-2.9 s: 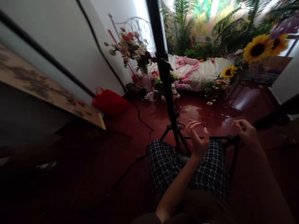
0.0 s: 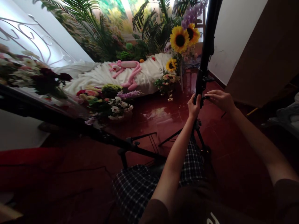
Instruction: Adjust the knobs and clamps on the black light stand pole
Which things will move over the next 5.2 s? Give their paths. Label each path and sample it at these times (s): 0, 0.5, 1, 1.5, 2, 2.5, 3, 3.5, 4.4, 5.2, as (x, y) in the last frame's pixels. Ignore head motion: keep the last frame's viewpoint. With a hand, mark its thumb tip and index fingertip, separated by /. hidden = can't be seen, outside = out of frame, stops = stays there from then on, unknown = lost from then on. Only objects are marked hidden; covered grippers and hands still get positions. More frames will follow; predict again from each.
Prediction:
black light stand telescoping pole: (206, 52) (206, 52) (206, 52) (207, 51) (213, 24) (212, 28) stops
right hand: (208, 99)/(204, 96) (209, 99)/(205, 96) (206, 96)/(204, 97) (194, 90)/(195, 90) (196, 55)/(199, 63) (198, 85)/(201, 80) (207, 95)/(206, 95) (208, 93)/(206, 96) (202, 89)/(205, 95) (211, 94)/(205, 95)

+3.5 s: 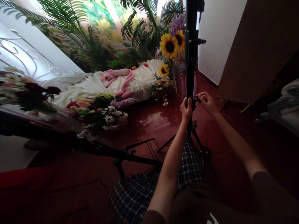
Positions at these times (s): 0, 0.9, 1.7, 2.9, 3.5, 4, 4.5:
left hand: (190, 98)/(191, 103) (190, 98)/(192, 103) (190, 98)/(192, 103) (190, 98)/(191, 104) (139, 137)/(141, 144) (48, 172)/(72, 164) (62, 149)/(93, 141)
right hand: (198, 95)/(197, 97) (193, 91)/(197, 97) (202, 96)/(197, 97) unknown

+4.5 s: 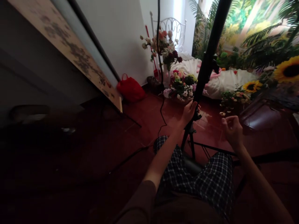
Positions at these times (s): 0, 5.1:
right hand: (224, 119)/(226, 121) (196, 110)/(199, 106)

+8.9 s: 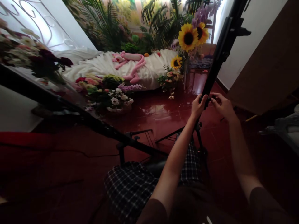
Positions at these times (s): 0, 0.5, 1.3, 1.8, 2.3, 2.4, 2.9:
right hand: (211, 100)/(209, 94) (212, 104)/(211, 99) (210, 100)/(208, 97) (210, 98)/(206, 94) (208, 104)/(207, 104) (208, 104)/(209, 104) (213, 102)/(210, 98)

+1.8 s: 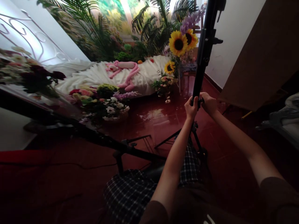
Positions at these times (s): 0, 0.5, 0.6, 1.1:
right hand: (202, 99)/(197, 95) (200, 105)/(199, 104) (200, 105)/(201, 104) (205, 102)/(202, 99)

